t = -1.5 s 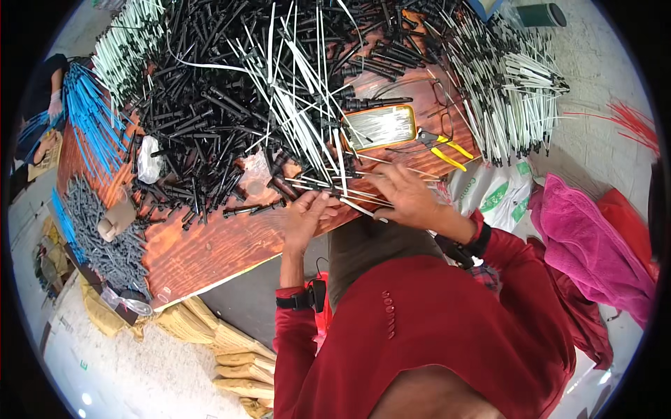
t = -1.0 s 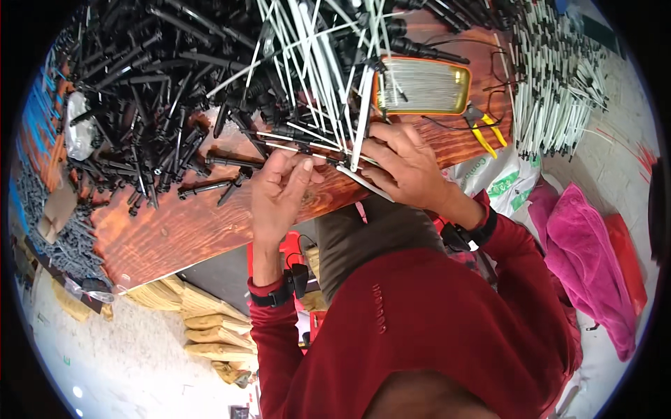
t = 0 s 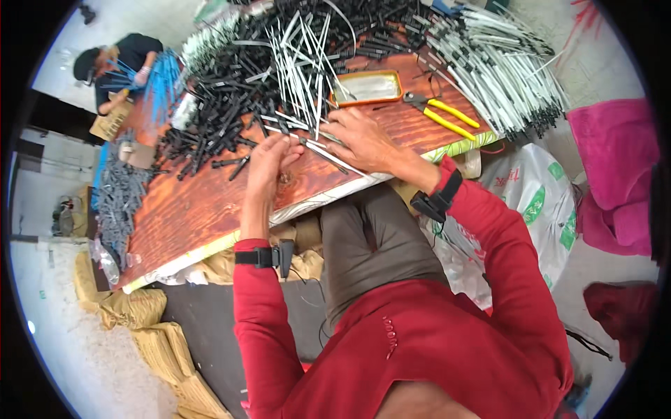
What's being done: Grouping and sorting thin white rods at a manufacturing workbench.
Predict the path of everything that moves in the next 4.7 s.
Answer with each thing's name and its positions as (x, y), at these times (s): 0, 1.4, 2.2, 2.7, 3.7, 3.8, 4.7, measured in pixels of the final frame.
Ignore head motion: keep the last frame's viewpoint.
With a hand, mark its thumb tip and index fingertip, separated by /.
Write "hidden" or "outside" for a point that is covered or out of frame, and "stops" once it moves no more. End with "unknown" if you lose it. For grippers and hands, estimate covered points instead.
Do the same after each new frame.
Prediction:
bundle of white rods with black joints: (309, 144) (309, 144) (309, 144) (309, 144) (323, 138) (321, 138) (304, 181)
left hand: (287, 137)/(293, 136) (325, 314)/(327, 310) (333, 334)/(336, 336) (323, 323)/(320, 325) (286, 238)/(287, 218) (274, 216)/(276, 196) (226, 143)/(229, 132)
right hand: (331, 144)/(324, 128) (429, 254)/(427, 244) (440, 281)/(435, 285) (480, 269)/(488, 269) (382, 210)/(391, 207) (365, 216)/(368, 221) (327, 253)/(328, 267)

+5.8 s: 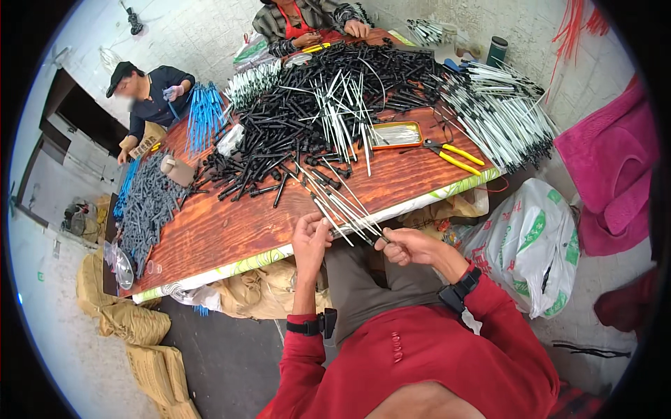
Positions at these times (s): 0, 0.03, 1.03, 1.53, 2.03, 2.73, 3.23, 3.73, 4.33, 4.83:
bundle of white rods with black joints: (338, 207) (337, 207) (333, 204) (332, 199) (318, 223) (322, 239) (320, 224) (321, 224) (323, 216) (328, 213)
left hand: (324, 221)/(322, 216) (324, 220)/(322, 216) (308, 205)/(305, 201) (302, 195)/(302, 193) (277, 205)/(279, 196) (285, 241)/(287, 233) (281, 204)/(281, 197) (281, 205)/(281, 195) (268, 210)/(270, 199) (278, 192)/(283, 183)
right hand: (385, 228)/(378, 248) (385, 227)/(378, 248) (370, 230)/(376, 239) (374, 234)/(381, 241) (363, 262)/(372, 274) (362, 232)/(359, 250) (377, 259)/(383, 265) (380, 262)/(373, 267) (377, 254)/(379, 256) (383, 242)/(389, 243)

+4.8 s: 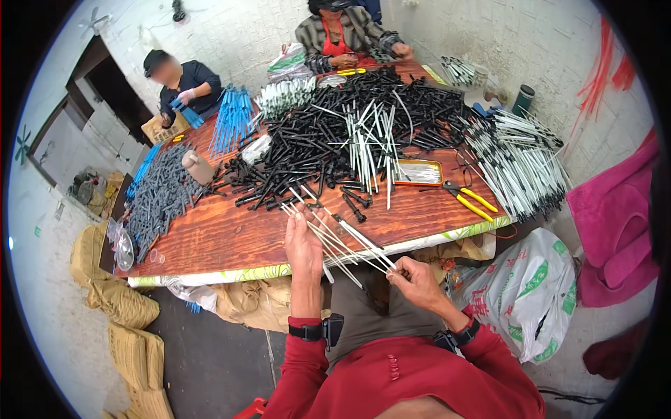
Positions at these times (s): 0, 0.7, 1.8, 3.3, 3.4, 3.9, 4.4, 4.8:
bundle of white rods with black joints: (338, 239) (329, 249) (333, 258) (346, 261) stops
white hinged rod with black joints: hidden (393, 168) (420, 149) (408, 183) (407, 182) (404, 168) (410, 160) (423, 189)
left hand: (297, 214)/(302, 206) (292, 209)/(299, 201) (299, 218)/(306, 213) (321, 221)/(326, 218) (320, 221)/(325, 217) (321, 221)/(324, 216) (321, 222)/(324, 217) (324, 223)/(329, 220)
right hand: (391, 273)/(396, 275) (405, 218)/(404, 211) (433, 171)/(433, 177) (416, 196)/(425, 195) (417, 194)/(425, 193) (417, 175)/(425, 182) (432, 150)/(431, 157) (441, 168)/(439, 171)

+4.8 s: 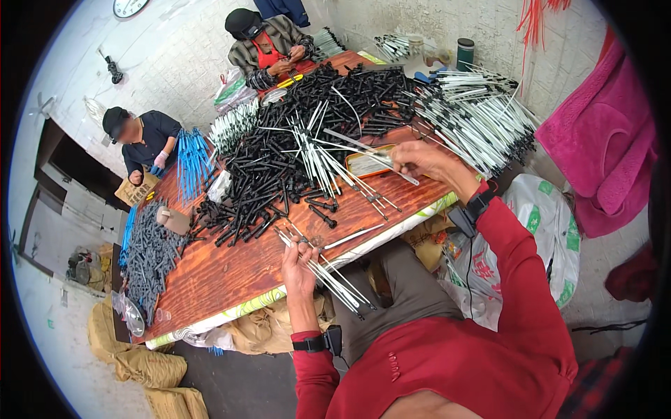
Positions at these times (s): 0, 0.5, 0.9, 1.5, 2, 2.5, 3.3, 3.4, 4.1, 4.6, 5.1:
bundle of white rods with black joints: (325, 274) (324, 276) (320, 270) (320, 272) (322, 275) (324, 279) (329, 252) (328, 248) (326, 247) (321, 246) (321, 251)
white hinged rod with black joints: (362, 189) (362, 189) (370, 188) (369, 181) (337, 226) (354, 231) (325, 223) (319, 217) (338, 241) (332, 240) (325, 241)
white folding rod with black joints: (372, 155) (379, 163) (387, 157) (372, 170) (370, 188) (382, 185) stops
left hand: (292, 244)/(296, 239) (295, 240)/(299, 237) (288, 239)/(293, 235) (290, 241)/(294, 236) (293, 242)/(296, 236) (309, 246)/(318, 243) (335, 235)/(330, 229) (332, 231)/(324, 225) (290, 227)/(294, 217) (287, 230)/(292, 221) (286, 232)/(291, 222)
right hand: (394, 157)/(393, 160) (394, 168)/(402, 161) (378, 201)/(391, 197) (386, 175)/(387, 176) (374, 216)/(373, 215) (383, 217)/(378, 216) (356, 255)/(360, 260) (352, 265)/(357, 271) (380, 271)/(386, 271) (377, 270)/(387, 267) (373, 269)/(381, 271)

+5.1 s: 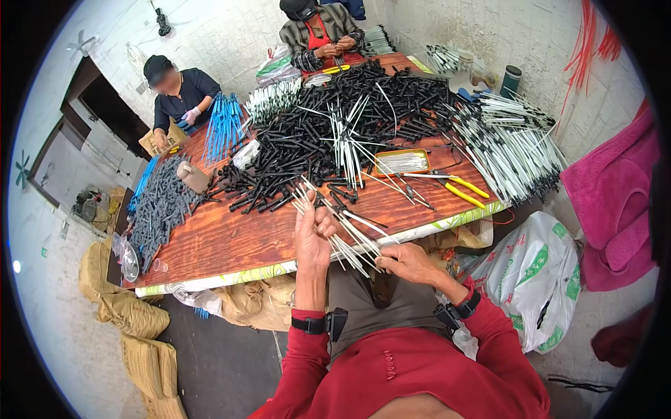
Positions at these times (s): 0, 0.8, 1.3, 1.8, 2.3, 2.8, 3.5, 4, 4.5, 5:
bundle of white rods with black joints: (335, 230) (342, 244) (342, 247) (348, 244) (334, 246) (301, 270) (360, 281) (363, 259) (364, 246) (358, 252)
white folding rod with black joints: (404, 184) (411, 175) (411, 163) (432, 174) (395, 197) (404, 173) (405, 250) (375, 221) (373, 206) (358, 197)
left hand: (307, 205)/(314, 197) (314, 206)/(323, 204) (316, 208)/(325, 205) (323, 207)/(332, 204) (297, 210)/(304, 210) (280, 247)/(286, 250) (370, 266)/(377, 268) (352, 221)/(358, 218) (348, 214)/(355, 210) (366, 224)/(368, 223)
right hand: (380, 261)/(387, 265) (422, 186)/(429, 188) (424, 179)/(427, 179) (449, 183)/(446, 186) (436, 192)/(430, 191) (468, 160)/(463, 157) (417, 186)/(408, 183) (399, 241)/(398, 226) (390, 238)/(394, 229) (385, 231)/(383, 234)

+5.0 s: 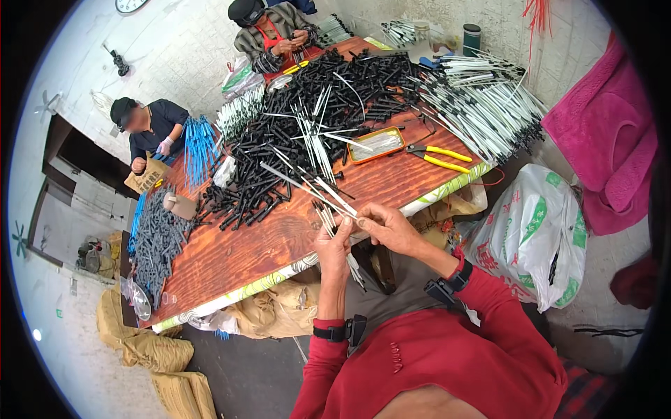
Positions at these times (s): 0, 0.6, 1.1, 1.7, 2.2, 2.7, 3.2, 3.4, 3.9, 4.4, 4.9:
bundle of white rods with black joints: (341, 246) (314, 245) (310, 246) (313, 238) (305, 233) (300, 228) (308, 231) (309, 231) (313, 234) (319, 233) (319, 236)
white folding rod with black joints: (323, 193) (318, 213) (319, 226) (324, 230) hidden hidden hidden hidden hidden hidden hidden
loose bunch of white rods: (315, 141) (315, 141) (315, 141) (315, 141) (315, 141) (311, 137) (313, 132) (309, 115) (319, 177) (349, 164) (356, 165)
left hand: (343, 217)/(345, 215) (286, 217)/(291, 207) (280, 221)/(284, 205) (281, 212)/(286, 200) (268, 209)/(269, 202) (267, 206)/(269, 201) (272, 208)/(273, 203) (271, 208)/(273, 203) (275, 210)/(277, 206) stops
right hand: (362, 221)/(361, 224) (366, 227)/(364, 228) (367, 236)/(366, 233) (358, 262)/(361, 268) (322, 134)/(325, 130) (292, 144)/(292, 118) (314, 138)/(309, 118) (313, 124)/(310, 102) (353, 175)/(332, 165) (384, 154)/(364, 147) (401, 156)/(383, 145)

